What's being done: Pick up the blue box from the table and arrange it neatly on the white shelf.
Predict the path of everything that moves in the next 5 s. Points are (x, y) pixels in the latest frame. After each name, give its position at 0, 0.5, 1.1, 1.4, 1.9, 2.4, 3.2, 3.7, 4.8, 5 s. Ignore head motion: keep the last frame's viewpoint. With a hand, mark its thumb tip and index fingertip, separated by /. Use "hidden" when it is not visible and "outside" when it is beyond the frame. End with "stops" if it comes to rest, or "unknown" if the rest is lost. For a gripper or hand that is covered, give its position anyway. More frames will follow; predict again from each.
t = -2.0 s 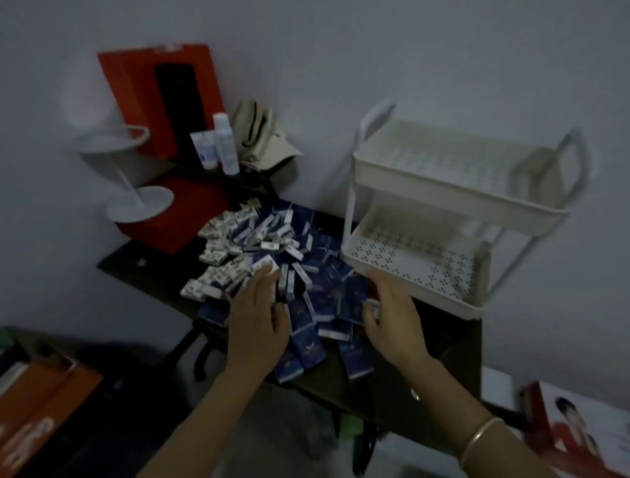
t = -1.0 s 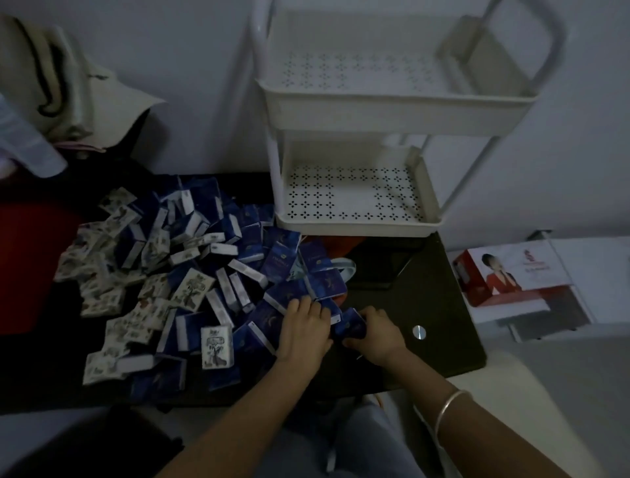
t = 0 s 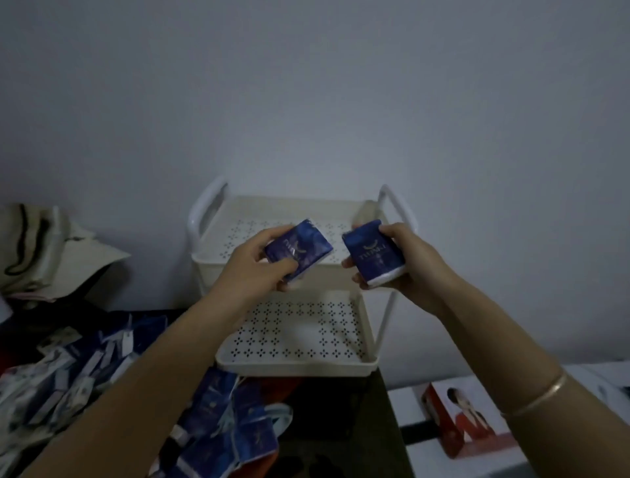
small blue box: (374, 253) (372, 219) (385, 255) stops
small blue box: (298, 249) (323, 199) (373, 244) (384, 245) stops
small blue box: hidden hidden hidden hidden hidden hidden (266, 449) (283, 414) (379, 232) (379, 237)
small blue box: hidden hidden hidden hidden hidden (255, 434) (224, 458) (225, 423) (334, 235) (342, 241)
left hand: (295, 258)/(293, 224) (321, 210)/(318, 198) (366, 260)/(370, 256) (364, 261)/(382, 253) (341, 236)/(364, 229) (208, 410)/(219, 401) (216, 456)/(205, 429) (229, 432)/(226, 414) (331, 238)/(326, 223) (340, 243)/(335, 230)
right hand: (381, 228)/(354, 237) (375, 211)/(373, 189) (377, 246)/(385, 248) (386, 219)/(379, 220) (388, 218)/(373, 216) (286, 417)/(271, 410) (269, 462)/(274, 429) (279, 424)/(288, 403) (374, 228)/(378, 220) (376, 232)/(380, 229)

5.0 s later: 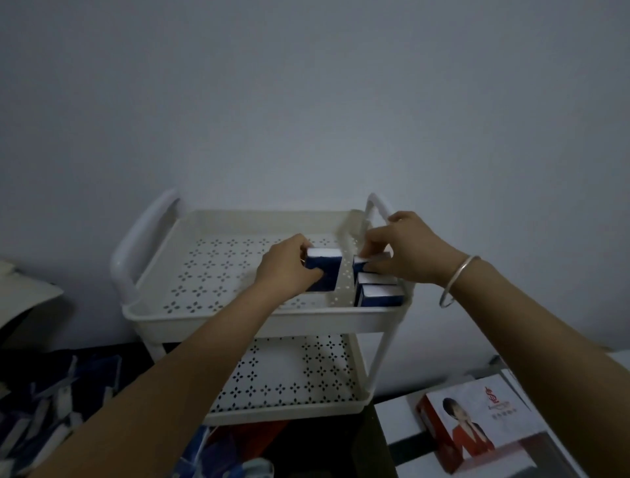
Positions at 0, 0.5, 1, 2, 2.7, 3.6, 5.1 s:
small blue box: (323, 269) (363, 260) (369, 258) stops
small blue box: hidden hidden hidden outside (191, 425) (346, 255) (364, 249)
small blue box: hidden hidden hidden (217, 468) (253, 417) (382, 229) (362, 241)
left hand: (321, 272)/(313, 255) (345, 274)/(361, 260) (313, 249)/(337, 233) outside (192, 426)/(178, 407) (351, 250)/(350, 242) (364, 231)/(354, 259)
right hand: (364, 260)/(368, 257) (383, 221)/(374, 218) (382, 225)/(371, 207) outside/(231, 454) (252, 389)/(259, 399) (390, 224)/(405, 208) (366, 227)/(353, 230)

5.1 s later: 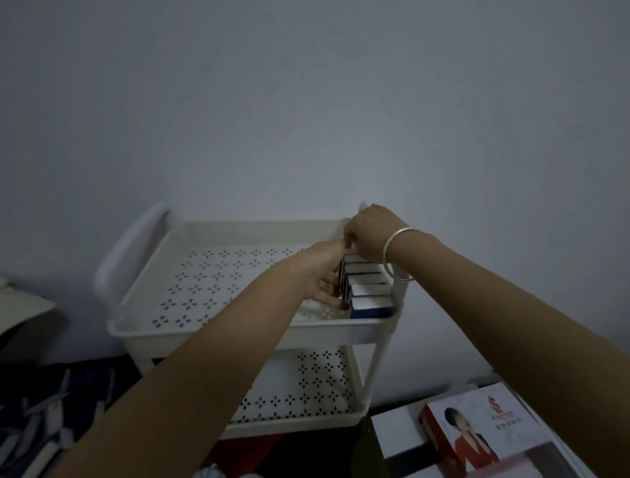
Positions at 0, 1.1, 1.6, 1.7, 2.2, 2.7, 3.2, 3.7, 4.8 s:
small blue box: hidden outside outside outside (269, 420) (337, 218) (347, 239) (351, 245) (350, 243)
small blue box: hidden outside outside outside (182, 427) (275, 246) (310, 223) (334, 239) (339, 241)
left hand: (353, 241)/(345, 269) outside outside outside (201, 401)/(200, 383) (275, 238)/(265, 243) (309, 225)/(303, 217) (330, 248)/(325, 239) (170, 411)/(192, 412)
right hand: (357, 236)/(344, 240) outside outside outside (259, 406)/(270, 403) (340, 210)/(338, 193) (347, 229)/(342, 220) (366, 230)/(355, 228) outside

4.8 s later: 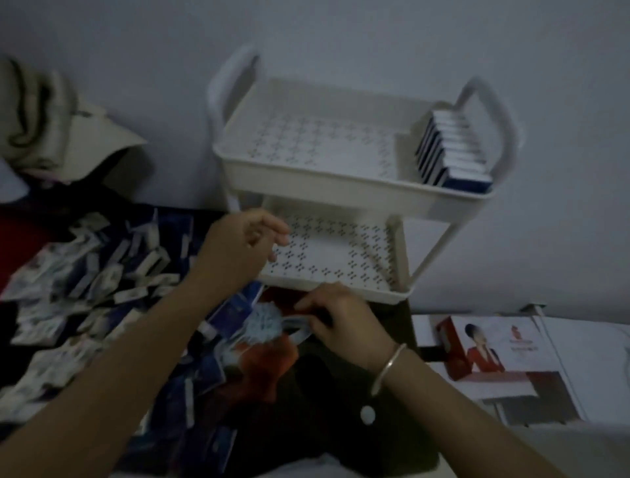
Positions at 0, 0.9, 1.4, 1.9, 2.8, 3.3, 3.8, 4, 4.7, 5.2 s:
small blue box: (445, 115) (445, 115) (445, 115) (445, 115) (445, 115) (445, 115) (445, 115) (445, 115) (425, 122) (445, 102)
small blue box: hidden (232, 407) (262, 383) (302, 273) (462, 62) (439, 89) (443, 111) (448, 113) (446, 117) (445, 121)
small blue box: hidden (181, 407) (204, 373) (245, 273) (393, 80) (405, 88) (401, 98) (395, 115) (390, 142) (390, 142)
left hand: (264, 232)/(284, 234) (159, 428)/(181, 376) (187, 402)/(202, 377) (236, 272)/(242, 263) (376, 84)/(370, 37) (394, 89)/(398, 72) (395, 90)/(399, 81) (394, 84)/(401, 102) (415, 146)/(411, 128) (425, 122)/(432, 114)
right hand: (308, 319)/(299, 308) (228, 431)/(244, 387) (250, 405)/(268, 372) (294, 292)/(296, 270) (471, 47)/(484, 37) (441, 76)/(444, 64) (442, 102)/(446, 97) (445, 104)/(465, 103) (453, 96)/(450, 103) (451, 109)/(443, 91)

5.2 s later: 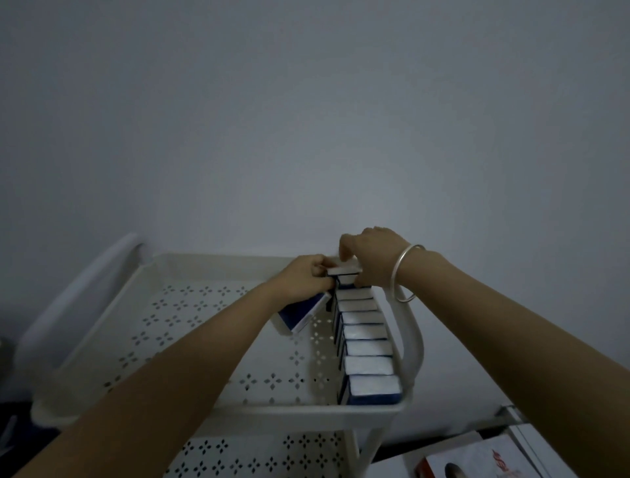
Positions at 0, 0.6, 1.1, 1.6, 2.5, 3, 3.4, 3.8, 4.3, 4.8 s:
small blue box: (301, 311) (338, 266) (339, 264) (341, 268) stops
small blue box: hidden hidden hidden hidden outside outside outside outside outside (337, 212)
small blue box: hidden hidden hidden hidden hidden hidden hidden outside (58, 458) (261, 229)
left hand: (331, 284)/(338, 273) (331, 221)/(331, 241) (319, 257)/(319, 236) (331, 248)/(348, 275) outside outside outside outside (98, 378)/(107, 324) (248, 235)/(260, 229)
right hand: (352, 273)/(342, 254) (350, 273)/(347, 271) (351, 266)/(338, 250) (352, 268)/(344, 267) outside outside outside outside (207, 416)/(228, 325) (347, 209)/(345, 188)

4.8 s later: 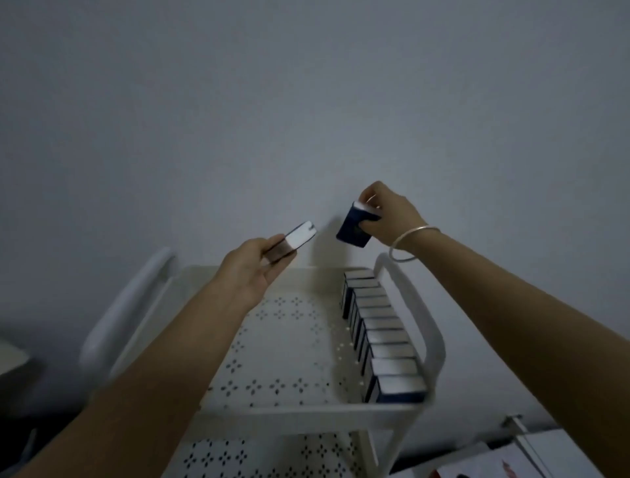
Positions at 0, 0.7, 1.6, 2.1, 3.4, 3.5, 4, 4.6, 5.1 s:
small blue box: (358, 225) (357, 270) (356, 272) (356, 272) (356, 272) (356, 272) (356, 272) (356, 272) hidden
small blue box: (291, 241) (322, 235) (350, 251) (354, 255) (351, 265) (351, 265) (351, 265) (351, 265) hidden
small blue box: outside outside outside outside outside outside outside outside (196, 466)
left hand: (275, 247)/(286, 241) (319, 238)/(304, 228) (352, 252)/(354, 238) (342, 277)/(349, 283) (206, 314)/(234, 314) (130, 383)/(159, 387) outside outside outside/(60, 454)
right hand: (365, 222)/(362, 203) (358, 267)/(351, 264) (352, 254)/(356, 229) (361, 251)/(347, 240) (257, 304)/(265, 308) (206, 394)/(215, 405) outside outside (215, 443)/(213, 403)

